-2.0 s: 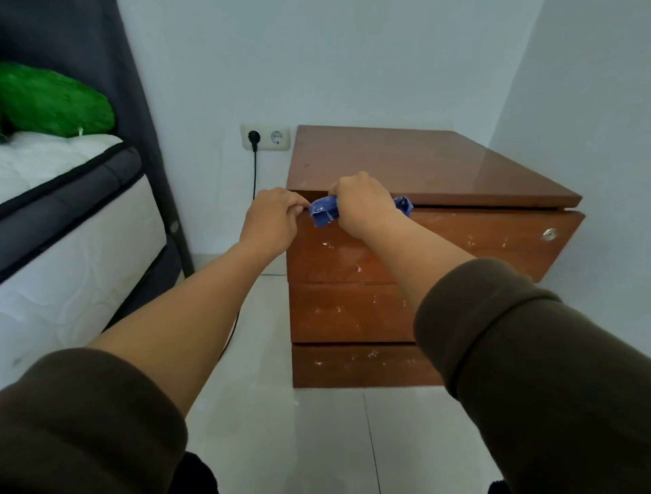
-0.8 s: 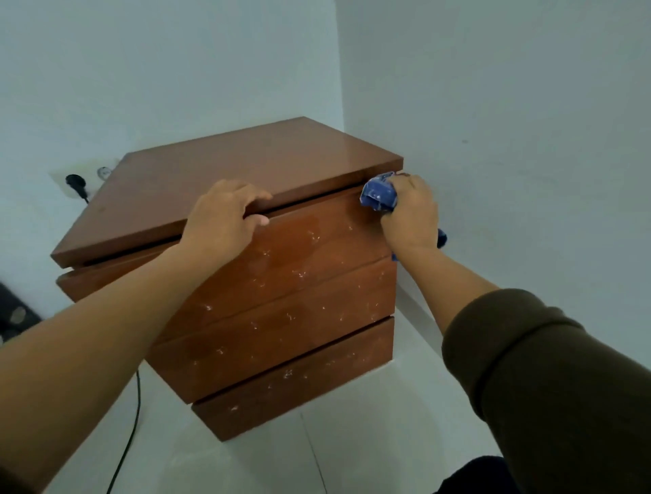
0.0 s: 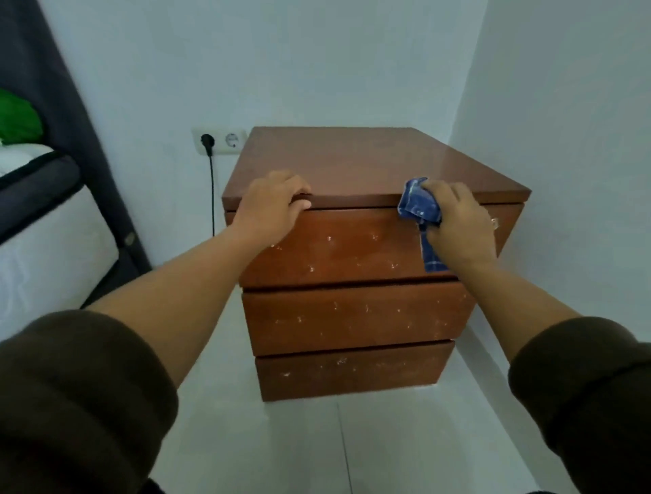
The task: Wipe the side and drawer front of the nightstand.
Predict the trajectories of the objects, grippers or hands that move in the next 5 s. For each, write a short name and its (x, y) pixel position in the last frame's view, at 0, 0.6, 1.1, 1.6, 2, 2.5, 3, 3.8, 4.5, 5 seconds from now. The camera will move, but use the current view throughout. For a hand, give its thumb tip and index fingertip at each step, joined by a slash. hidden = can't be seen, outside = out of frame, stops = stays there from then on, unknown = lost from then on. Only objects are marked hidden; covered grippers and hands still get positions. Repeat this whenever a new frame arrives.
blue checked cloth: (420, 207) (240, 224) (259, 306) (278, 252) (300, 251) (303, 305) (343, 233) (342, 298) (375, 271) (382, 287)
left hand: (308, 195)/(308, 186) (194, 209)/(236, 184) (199, 211)/(238, 187) (226, 204)/(254, 178) (259, 214)/(295, 179) (260, 212)/(292, 180) (296, 211)/(325, 176) (305, 212)/(339, 180) (342, 213)/(372, 178) (345, 210)/(375, 176)
right hand: (430, 216)/(428, 183) (260, 232)/(252, 215) (279, 310)/(264, 297) (299, 254)/(285, 240) (320, 262)/(307, 248) (316, 302)/(303, 291) (359, 231)/(352, 227) (353, 288)/(338, 276) (393, 286)/(382, 271) (394, 292)/(383, 274)

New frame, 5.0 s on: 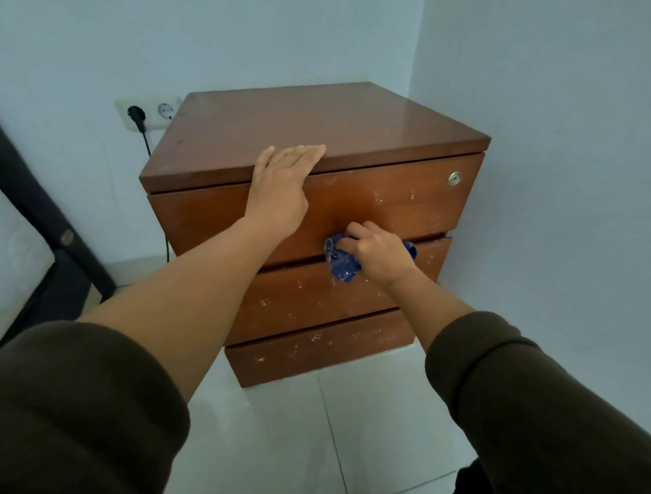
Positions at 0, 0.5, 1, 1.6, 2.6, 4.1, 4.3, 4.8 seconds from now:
blue checked cloth: (343, 260) (366, 226) (364, 261) (396, 192) (421, 186) (430, 252) (427, 248) (324, 275)
left hand: (289, 179)/(318, 136) (329, 172)/(359, 131) (330, 165)/(360, 130) (378, 157)/(398, 131) (399, 154)/(418, 128) (428, 160)/(446, 123) (426, 159)/(444, 124) (254, 209)/(270, 148)
right hand: (357, 263)/(343, 246) (379, 228)/(370, 220) (379, 271)/(366, 254) (406, 189)/(402, 179) (433, 183)/(430, 172) (436, 251)/(431, 240) (435, 247)/(428, 231) (337, 270)/(319, 257)

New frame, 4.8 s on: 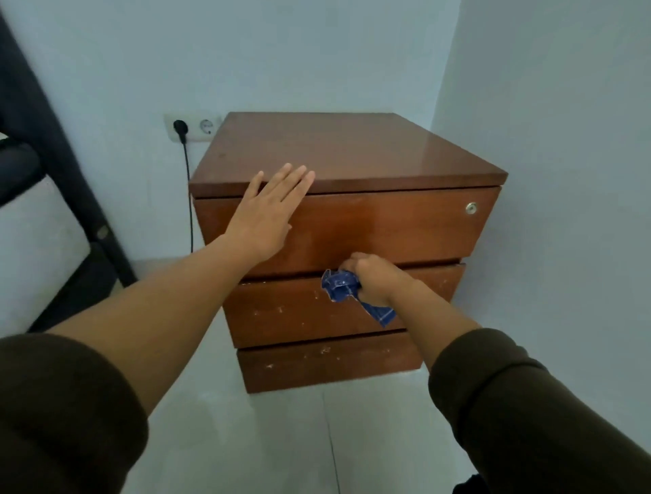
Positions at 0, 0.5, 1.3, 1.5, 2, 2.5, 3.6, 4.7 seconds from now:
blue checked cloth: (344, 287) (284, 312) (285, 308) (290, 314) (244, 291) (237, 311) (448, 286) (398, 308)
plain wooden drawer: (338, 309) (338, 309) (353, 308) (354, 316) (334, 323) (348, 321) (335, 320) (347, 305)
left hand: (288, 220)/(309, 167) (239, 251)/(257, 176) (245, 246)/(261, 178) (245, 247)/(261, 177) (214, 311)/(216, 264) (223, 311)/(225, 285) (382, 303)/(402, 271) (308, 316)/(333, 274)
right hand: (357, 284)/(340, 270) (295, 308)/(287, 287) (295, 309)/(295, 296) (298, 317)/(299, 302) (252, 291)/(239, 275) (250, 299)/(234, 289) (458, 284)/(446, 267) (405, 293)/(410, 289)

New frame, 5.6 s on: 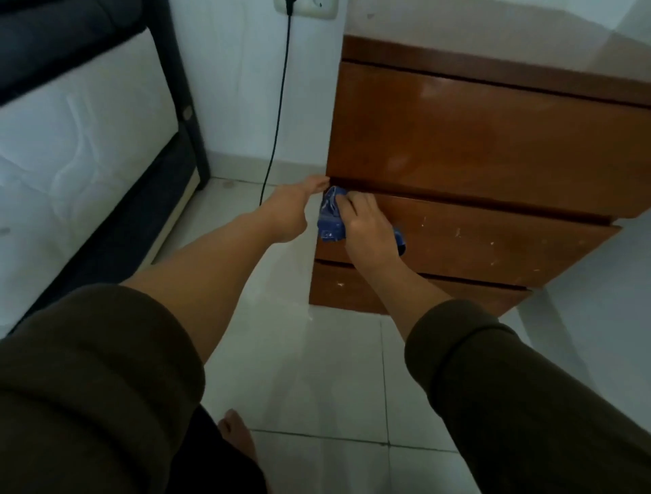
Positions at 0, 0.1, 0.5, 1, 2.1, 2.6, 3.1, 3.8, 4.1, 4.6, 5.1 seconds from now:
blue checked cloth: (333, 217) (329, 232) (324, 274) (364, 219) (406, 228) (383, 282) (433, 244) (409, 290) (433, 280) (464, 258) (444, 288)
left hand: (292, 215)/(325, 172) (291, 219)/(324, 174) (304, 219)/(336, 172) (339, 213)/(355, 176) (365, 220)/(393, 183) (356, 225)/(388, 197) (375, 222)/(408, 186) (398, 222)/(434, 202) (400, 224)/(438, 200) (442, 223)/(487, 197) (437, 226)/(486, 199)
right hand: (352, 237)/(344, 213) (348, 246)/(339, 227) (328, 272)/(322, 255) (379, 213)/(376, 203) (419, 228)/(416, 212) (397, 297)/(393, 281) (448, 242)/(441, 232) (416, 301)/(416, 286) (445, 283)/(438, 273) (472, 250)/(470, 246) (449, 304)/(450, 290)

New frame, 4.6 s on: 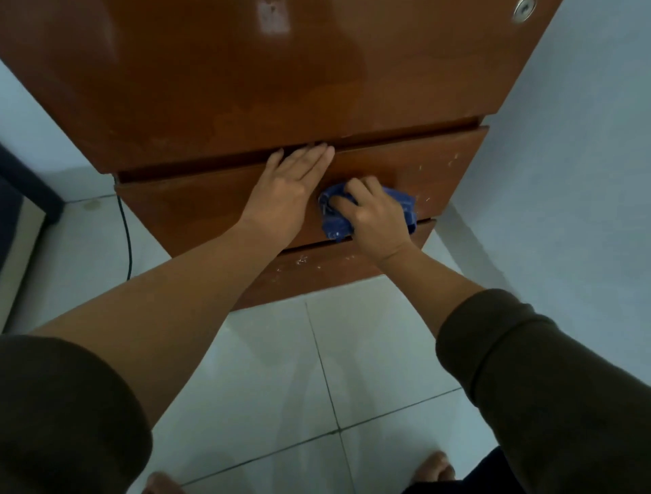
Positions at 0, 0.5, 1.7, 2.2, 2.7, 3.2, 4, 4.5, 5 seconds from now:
blue checked cloth: (339, 216) (341, 252) (392, 208) (400, 220) (419, 218) (439, 197) (357, 271) (306, 269) (306, 273)
left hand: (291, 186)/(328, 137) (288, 191)/(329, 140) (332, 183)/(368, 134) (368, 173)/(406, 138) (387, 170)/(413, 134) (404, 172)/(432, 132) (339, 196)/(367, 144) (222, 222)/(246, 165) (224, 220)/(251, 164)
right hand: (344, 204)/(341, 200) (351, 267)/(346, 253) (404, 204)/(397, 195) (411, 215)/(405, 212) (429, 220)/(422, 211) (450, 194)/(444, 188) (375, 266)/(362, 253) (320, 263)/(311, 237) (316, 266)/(310, 244)

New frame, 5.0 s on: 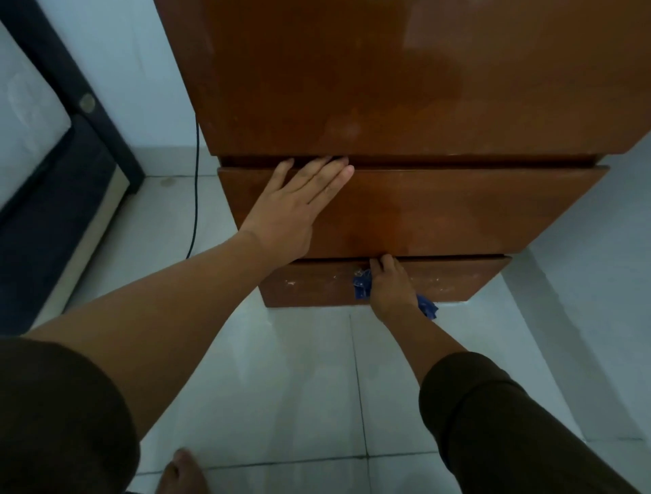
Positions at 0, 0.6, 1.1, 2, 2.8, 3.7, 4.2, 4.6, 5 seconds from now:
blue checked cloth: (364, 285) (366, 296) (324, 265) (374, 287) (469, 277) (404, 304) (404, 307) (403, 295) (405, 307)
plain wooden drawer: (371, 282) (372, 296) (365, 297) (378, 297) (358, 295) (368, 297) (373, 295) (370, 282) (369, 281)
left hand: (305, 217)/(347, 168) (304, 214)/(346, 162) (257, 283)/(282, 233) (280, 303)/(295, 264) (413, 310)/(418, 264) (330, 322)/(329, 276) (327, 329)/(332, 273) (326, 313)/(331, 259) (318, 310)/(330, 258)
right hand: (376, 280)/(372, 256) (376, 290)/(376, 263) (343, 268)/(332, 249) (325, 279)/(316, 261) (474, 279)/(473, 253) (427, 290)/(427, 292) (425, 286)/(427, 289) (420, 275)/(421, 278) (419, 283)/(422, 283)

